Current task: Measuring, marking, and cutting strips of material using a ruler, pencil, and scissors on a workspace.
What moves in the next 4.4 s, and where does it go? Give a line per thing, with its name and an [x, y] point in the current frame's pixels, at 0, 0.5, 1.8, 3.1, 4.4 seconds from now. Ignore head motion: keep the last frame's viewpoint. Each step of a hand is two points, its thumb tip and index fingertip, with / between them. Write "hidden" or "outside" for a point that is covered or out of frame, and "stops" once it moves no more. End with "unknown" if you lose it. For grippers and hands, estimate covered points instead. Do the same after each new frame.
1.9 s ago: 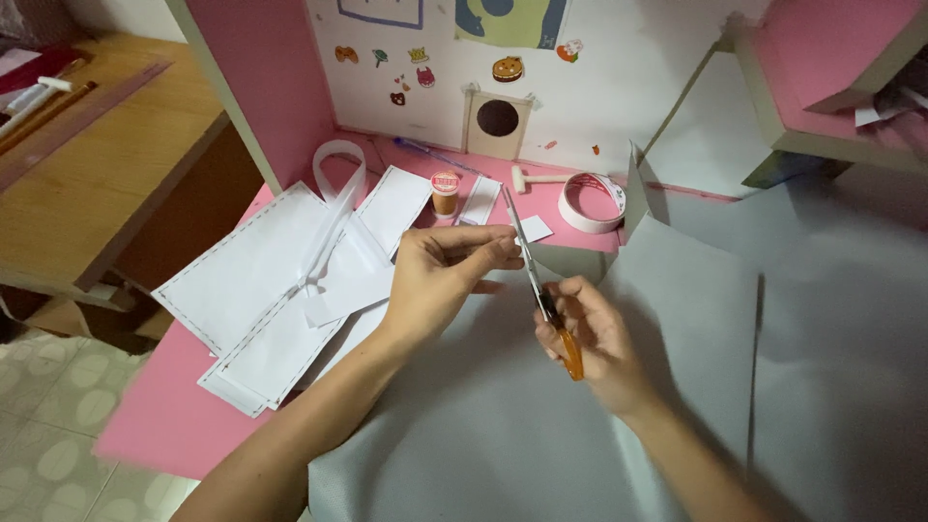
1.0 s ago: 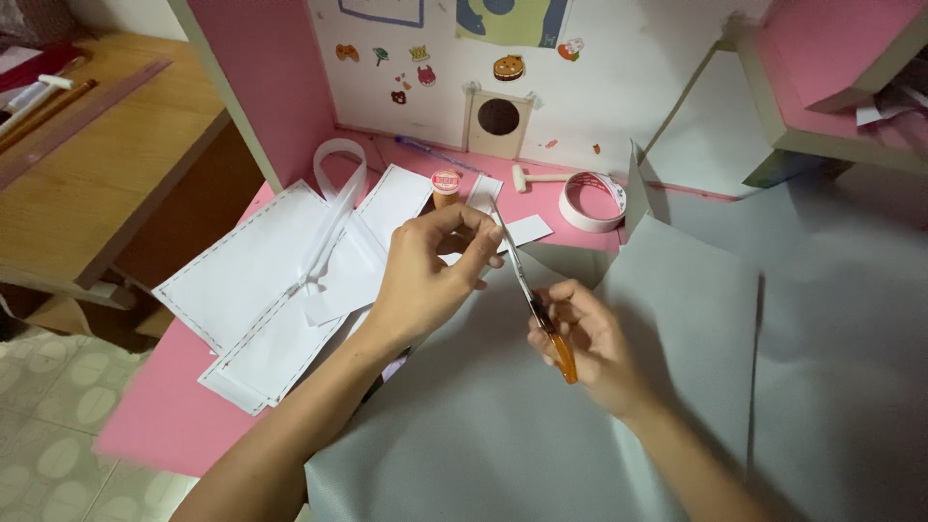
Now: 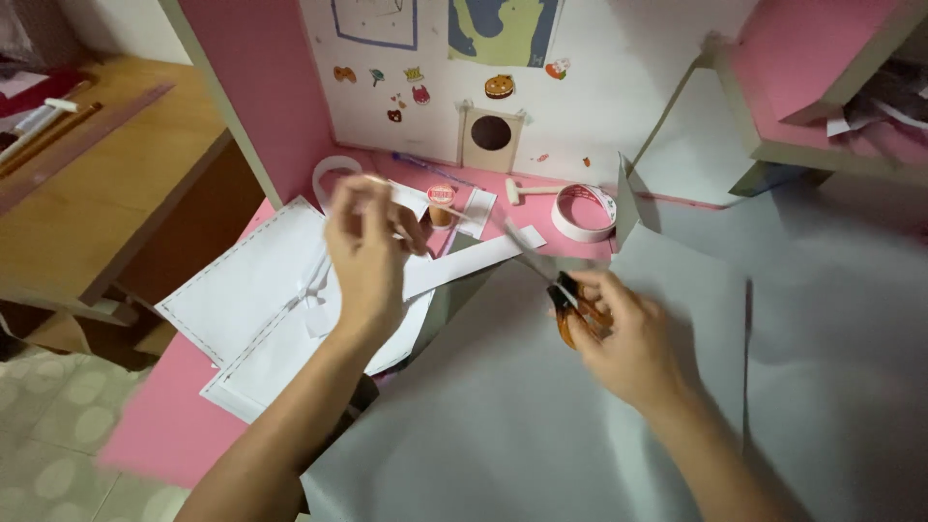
orange-handled scissors: [558, 290] [529, 320] [544, 382] stops
long white paper strip: [464, 262] [464, 262] [562, 178] [458, 309] [434, 327]
thin white tape strip: [458, 215] hidden [361, 5] hidden [514, 208]
thin white tape strip: hidden hidden [459, 120] hidden [548, 327]
left hand: [391, 191]/[401, 190] [503, 301]/[520, 227] [424, 128]/[367, 38] [536, 279]/[463, 125] [541, 342]/[531, 197]
right hand: [566, 316]/[568, 277] [547, 345]/[543, 283] [540, 174]/[550, 141] [568, 306]/[552, 293] [566, 329]/[542, 309]

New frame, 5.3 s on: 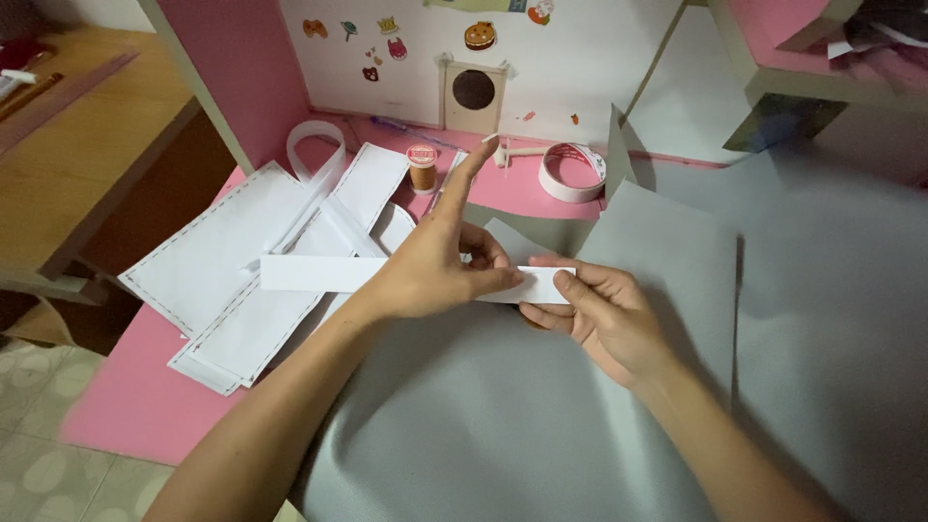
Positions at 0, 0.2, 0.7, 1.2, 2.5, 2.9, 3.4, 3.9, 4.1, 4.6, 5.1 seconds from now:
long white paper strip: [413, 278] [416, 276] [419, 272] [423, 268] [442, 271] [439, 278] [389, 286] [463, 265] [464, 268] [479, 245] [522, 257]
thin white tape strip: [484, 142] [485, 141] [479, 157] [484, 171] hidden [488, 144] [511, 155] [469, 203] [472, 196] [458, 146] [512, 220]
left hand: [519, 285]/[500, 146] [519, 283]/[498, 145] [509, 273]/[484, 147] [510, 271]/[482, 156] [490, 261]/[461, 146] [491, 267]/[492, 148] [511, 263]/[489, 143] [468, 255]/[465, 169] [463, 252]/[468, 168] [477, 198]/[464, 158] [520, 254]/[507, 205]
right hand: [558, 275]/[530, 264] [563, 267]/[533, 258] [564, 270]/[536, 261] [562, 271]/[535, 264] [584, 256]/[559, 251] [583, 260]/[559, 253] [546, 275]/[526, 262] [610, 241]/[593, 239] [607, 242]/[575, 247] [585, 266]/[580, 261] [541, 291]/[539, 266]

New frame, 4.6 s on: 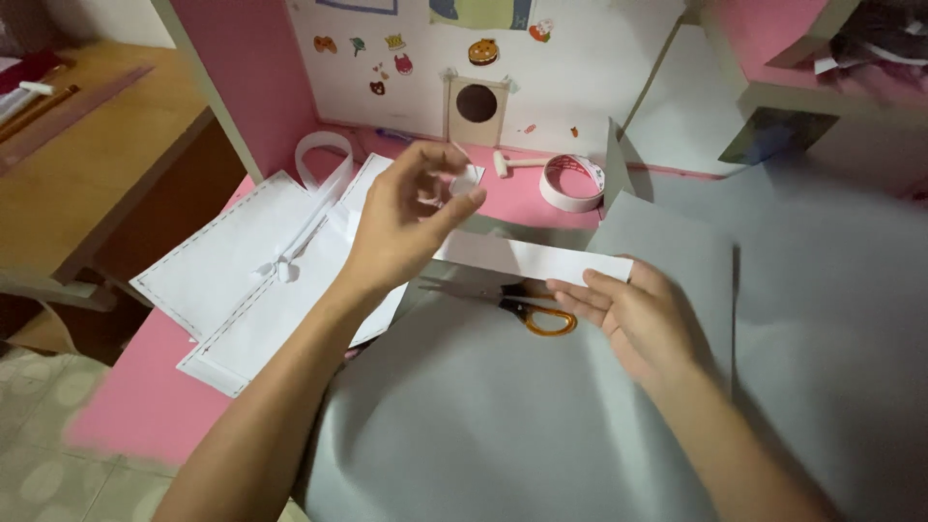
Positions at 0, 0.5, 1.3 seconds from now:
long white paper strip: [481, 252] [523, 262] [522, 262]
thin white tape strip: [463, 155] [514, 226] [521, 259]
left hand: [480, 205]/[468, 167] [522, 258]/[509, 212] [529, 271]/[512, 214]
right hand: [584, 272]/[580, 268] [542, 295]/[540, 272] [534, 333]/[522, 295]

